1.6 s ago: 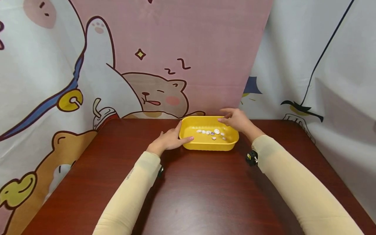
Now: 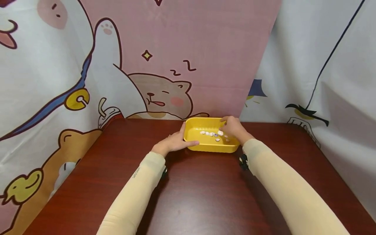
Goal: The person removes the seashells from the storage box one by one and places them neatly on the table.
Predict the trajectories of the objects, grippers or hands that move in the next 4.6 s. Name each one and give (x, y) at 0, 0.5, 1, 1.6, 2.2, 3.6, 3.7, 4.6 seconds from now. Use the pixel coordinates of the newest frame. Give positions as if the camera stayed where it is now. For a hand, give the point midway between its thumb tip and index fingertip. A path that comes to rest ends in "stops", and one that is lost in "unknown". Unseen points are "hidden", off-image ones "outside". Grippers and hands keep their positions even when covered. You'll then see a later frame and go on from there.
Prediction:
white oval seashell: (203, 133) (203, 133) (203, 133) (203, 133) hidden (206, 132) (206, 130) (201, 121)
left hand: (196, 131) (200, 128) (209, 123) (217, 126) (211, 132) (209, 134) (209, 132) (205, 122)
right hand: (224, 126) (232, 123) (244, 128) (242, 131) (241, 131) (236, 131) stops

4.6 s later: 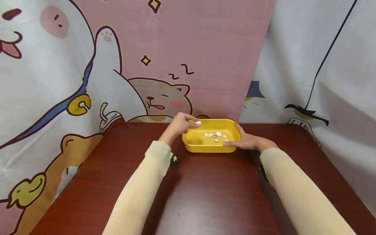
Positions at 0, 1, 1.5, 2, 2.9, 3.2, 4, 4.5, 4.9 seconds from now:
white oval seashell: (198, 123) (192, 151) (193, 162) (192, 165) stops
left hand: (204, 124) (198, 154) (198, 165) (198, 168) (198, 169) (197, 169) (199, 165) (207, 149) (214, 134)

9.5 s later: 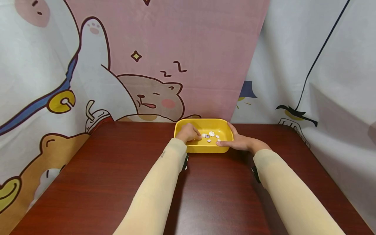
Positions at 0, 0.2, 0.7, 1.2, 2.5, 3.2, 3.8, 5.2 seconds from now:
small white seashell: (200, 137) (200, 137) (201, 138) (201, 139) (205, 139) (205, 141) (199, 157) (194, 167)
left hand: (205, 138) (205, 138) (205, 139) (206, 140) (210, 140) (209, 143) (203, 160) (198, 169)

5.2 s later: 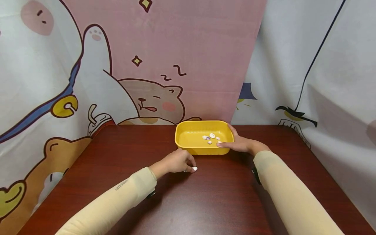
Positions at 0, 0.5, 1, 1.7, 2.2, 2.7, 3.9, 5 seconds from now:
left hand: (199, 170) (201, 169) (208, 154) (210, 142) (214, 138) (211, 135) (211, 143) (212, 144)

